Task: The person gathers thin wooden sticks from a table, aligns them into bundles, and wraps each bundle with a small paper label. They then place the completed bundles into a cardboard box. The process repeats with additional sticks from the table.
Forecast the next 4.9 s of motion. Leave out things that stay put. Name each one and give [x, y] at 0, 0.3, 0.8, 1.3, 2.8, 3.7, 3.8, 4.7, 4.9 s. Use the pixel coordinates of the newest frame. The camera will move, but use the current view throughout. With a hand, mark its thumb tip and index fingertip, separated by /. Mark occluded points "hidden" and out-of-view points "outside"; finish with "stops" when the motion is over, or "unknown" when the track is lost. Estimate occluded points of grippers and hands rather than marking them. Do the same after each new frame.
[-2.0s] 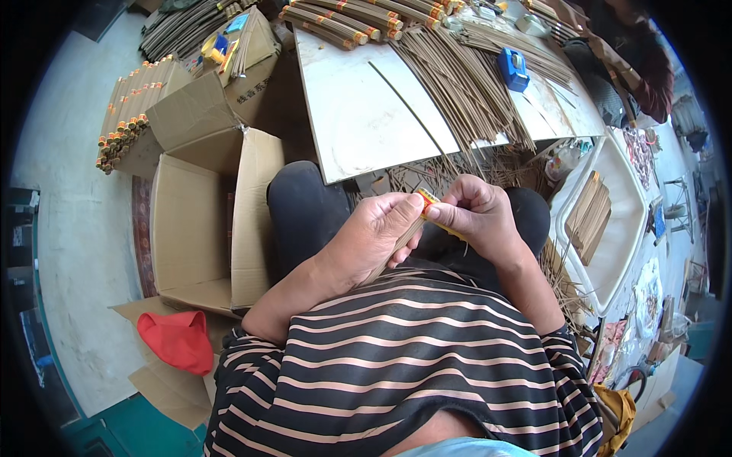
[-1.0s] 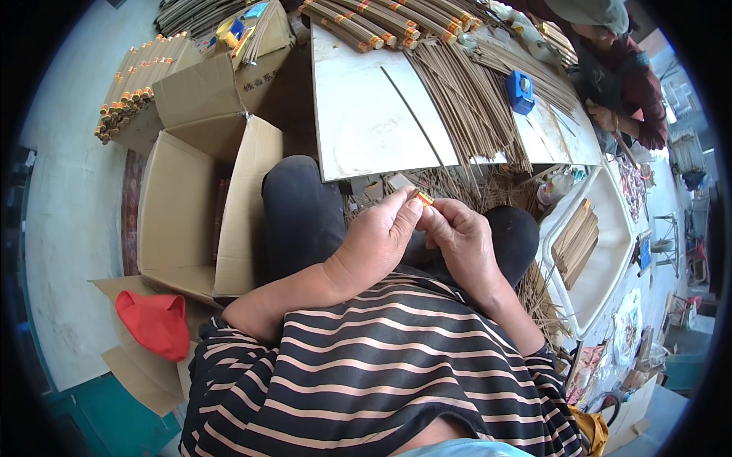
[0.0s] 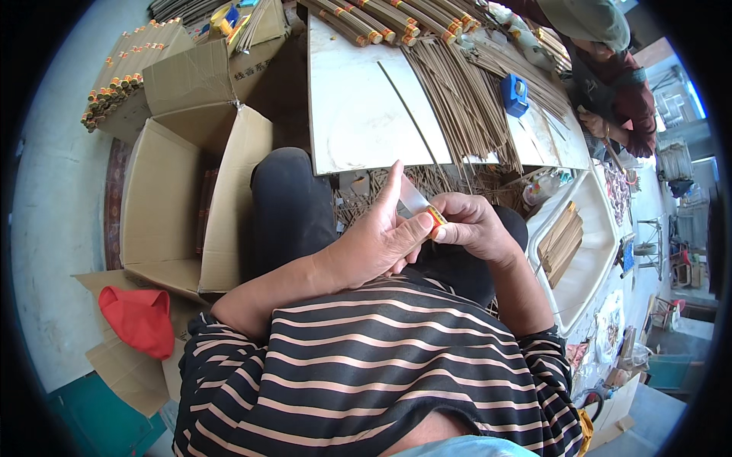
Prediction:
bundle of thin wooden sticks: [416, 240] [414, 234] [413, 235] [410, 224] [404, 266] [386, 268] [386, 271] [379, 256] [380, 254]
red and yellow paper label: [436, 217] [432, 212] [433, 212] [431, 200] [431, 238] [426, 254] [424, 258] [414, 213] [414, 215]
left hand: [430, 215]/[398, 174] [427, 215]/[393, 169] [427, 213]/[394, 168] [426, 203]/[390, 159] [434, 235]/[409, 190] [419, 217]/[447, 225] [420, 223]/[446, 226] [408, 203]/[410, 214] [409, 200]/[414, 218]
right hand: [433, 232]/[424, 224] [431, 226]/[423, 208] [430, 224]/[437, 227] [427, 209]/[443, 202] [438, 241]/[435, 244] [433, 267]/[426, 248] [433, 273]/[427, 254] [416, 224]/[421, 225] [419, 226]/[424, 225]

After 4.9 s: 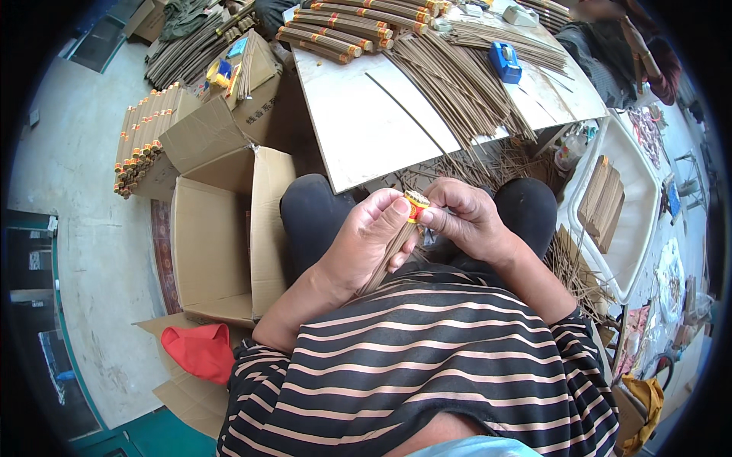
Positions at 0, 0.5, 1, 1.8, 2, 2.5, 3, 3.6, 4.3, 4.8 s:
bundle of thin wooden sticks: [390, 254] [387, 253] [397, 252] [406, 237] [402, 223] [402, 204] [402, 208] [390, 204] [364, 241] [361, 250]
red and yellow paper label: [415, 209] [417, 213] [431, 204] [433, 194] [427, 185] [421, 175] [423, 178] [414, 167] [395, 172] [395, 174]
piece of clear tape: hidden hidden hidden hidden hidden hidden [512, 75] [485, 100] [404, 181] [399, 183]
left hand: [401, 197]/[418, 212] [399, 193]/[425, 220] [420, 206]/[431, 219] [436, 195]/[439, 210] [426, 183]/[430, 200] [420, 171]/[426, 187] [421, 174]/[427, 190] [412, 163]/[420, 183] [408, 182]/[409, 184] [408, 191]/[406, 187]
right hand: [421, 219]/[430, 216] [420, 222]/[422, 201] [425, 218]/[429, 201] [438, 187]/[444, 196] [492, 99]/[494, 96] [507, 66]/[513, 69] [512, 78]/[514, 82] [518, 76]/[519, 80] [411, 188]/[413, 187] [403, 190]/[409, 186]

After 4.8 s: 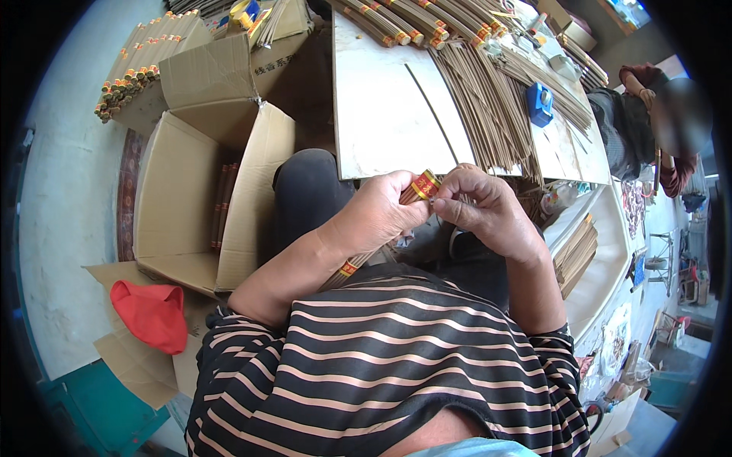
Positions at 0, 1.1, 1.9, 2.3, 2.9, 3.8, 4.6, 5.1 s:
bundle of thin wooden sticks: [366, 254] [377, 244] [377, 247] [378, 245] [387, 238] [373, 247] [483, 71] [401, 114]
red and yellow paper label: [424, 185] [427, 186] [434, 188] [434, 189] [433, 192] [434, 147] [407, 161] [411, 233]
left hand: [434, 208]/[429, 201] [435, 208]/[425, 198] [429, 183]/[434, 209] [424, 175]/[434, 206] [420, 168]/[444, 203] [417, 110]/[465, 159] [397, 179]/[403, 181] [369, 96]/[349, 52]
right hand: [436, 209]/[440, 205] [434, 199]/[449, 199] [430, 205]/[449, 199] [430, 205]/[449, 201] [434, 208]/[436, 184] [466, 183]/[454, 169] [448, 78]/[447, 74] [375, 141]/[389, 139]

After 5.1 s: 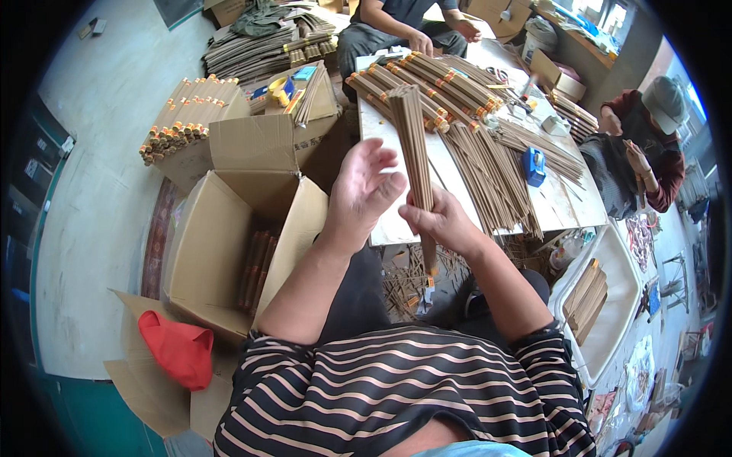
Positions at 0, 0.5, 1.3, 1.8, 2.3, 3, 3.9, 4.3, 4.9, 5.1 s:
bundle of thin wooden sticks: [420, 189] [428, 236] [453, 190] [436, 180] [441, 220] [457, 241] [454, 249] [451, 254] [387, 339] [401, 345]
red and yellow paper label: [430, 281] [475, 324] hidden hidden [457, 324] [456, 327] [468, 349] hidden hidden hidden
left hand: [400, 176]/[383, 142] [405, 135]/[401, 151] [508, 190]/[484, 129] [474, 162]/[460, 149] [470, 142]/[451, 160] [508, 227]/[480, 223] [496, 177]/[465, 176] [507, 238]/[478, 239] [470, 299]/[465, 278] [464, 325]/[466, 307]
right hand: [401, 209]/[411, 208] [410, 263]/[418, 259] [418, 218]/[417, 194] [407, 203]/[407, 197] [408, 232]/[417, 233] [421, 259]/[420, 246] [422, 253]/[424, 241] [407, 270]/[414, 234] [460, 272]/[462, 262] [464, 278]/[460, 277]

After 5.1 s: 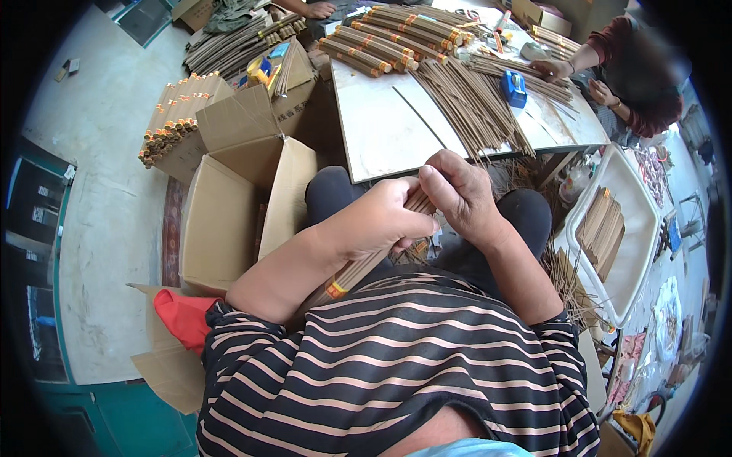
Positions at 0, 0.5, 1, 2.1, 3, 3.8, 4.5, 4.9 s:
bundle of thin wooden sticks: [372, 257] [396, 240] [408, 207] [407, 189] stops
red and yellow paper label: hidden hidden hidden [538, 152] [541, 123] [535, 123] [534, 143] [538, 143]
left hand: [437, 227]/[440, 212] [425, 183]/[436, 210] [429, 170]/[437, 196] [422, 155]/[432, 179] stops
right hand: [422, 173]/[424, 177] [422, 170]/[424, 186] [524, 123]/[525, 122] [527, 137]/[532, 132] [537, 117]/[542, 120] [536, 120]/[539, 121] [528, 139]/[533, 136] [531, 137]/[534, 133]

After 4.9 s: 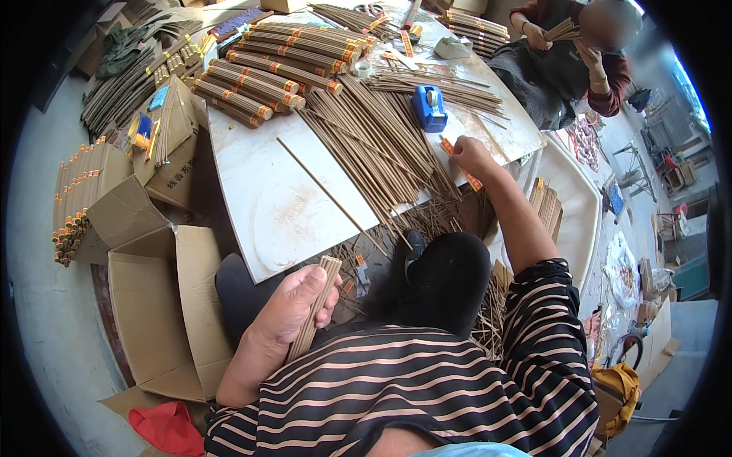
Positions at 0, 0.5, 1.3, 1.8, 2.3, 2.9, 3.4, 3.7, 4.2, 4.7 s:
bundle of thin wooden sticks: [312, 311] [311, 325] [322, 357] [323, 351] [326, 344] [322, 363] [327, 359] [334, 341] [355, 347] [363, 357]
red and yellow paper label: [461, 163] [461, 151] [338, 321] [335, 318] [336, 310] [343, 323] [346, 322] [343, 312] [362, 321] [372, 332]
left hand: [320, 266]/[337, 281] [321, 277]/[340, 293] [326, 327]/[348, 317] [320, 325]/[341, 300] [325, 327]/[337, 294] [320, 321]/[349, 333] [326, 323]/[352, 327] [331, 322]/[342, 297] [353, 337]/[348, 295] [365, 341]/[340, 283]
right hand: [453, 158]/[456, 151] [453, 145]/[459, 118] [343, 329]/[349, 335] [337, 328]/[349, 330] [338, 323]/[350, 325] [343, 331]/[364, 327] [345, 332]/[364, 322] [347, 323]/[371, 311] [362, 340]/[365, 331] [372, 355]/[355, 337]

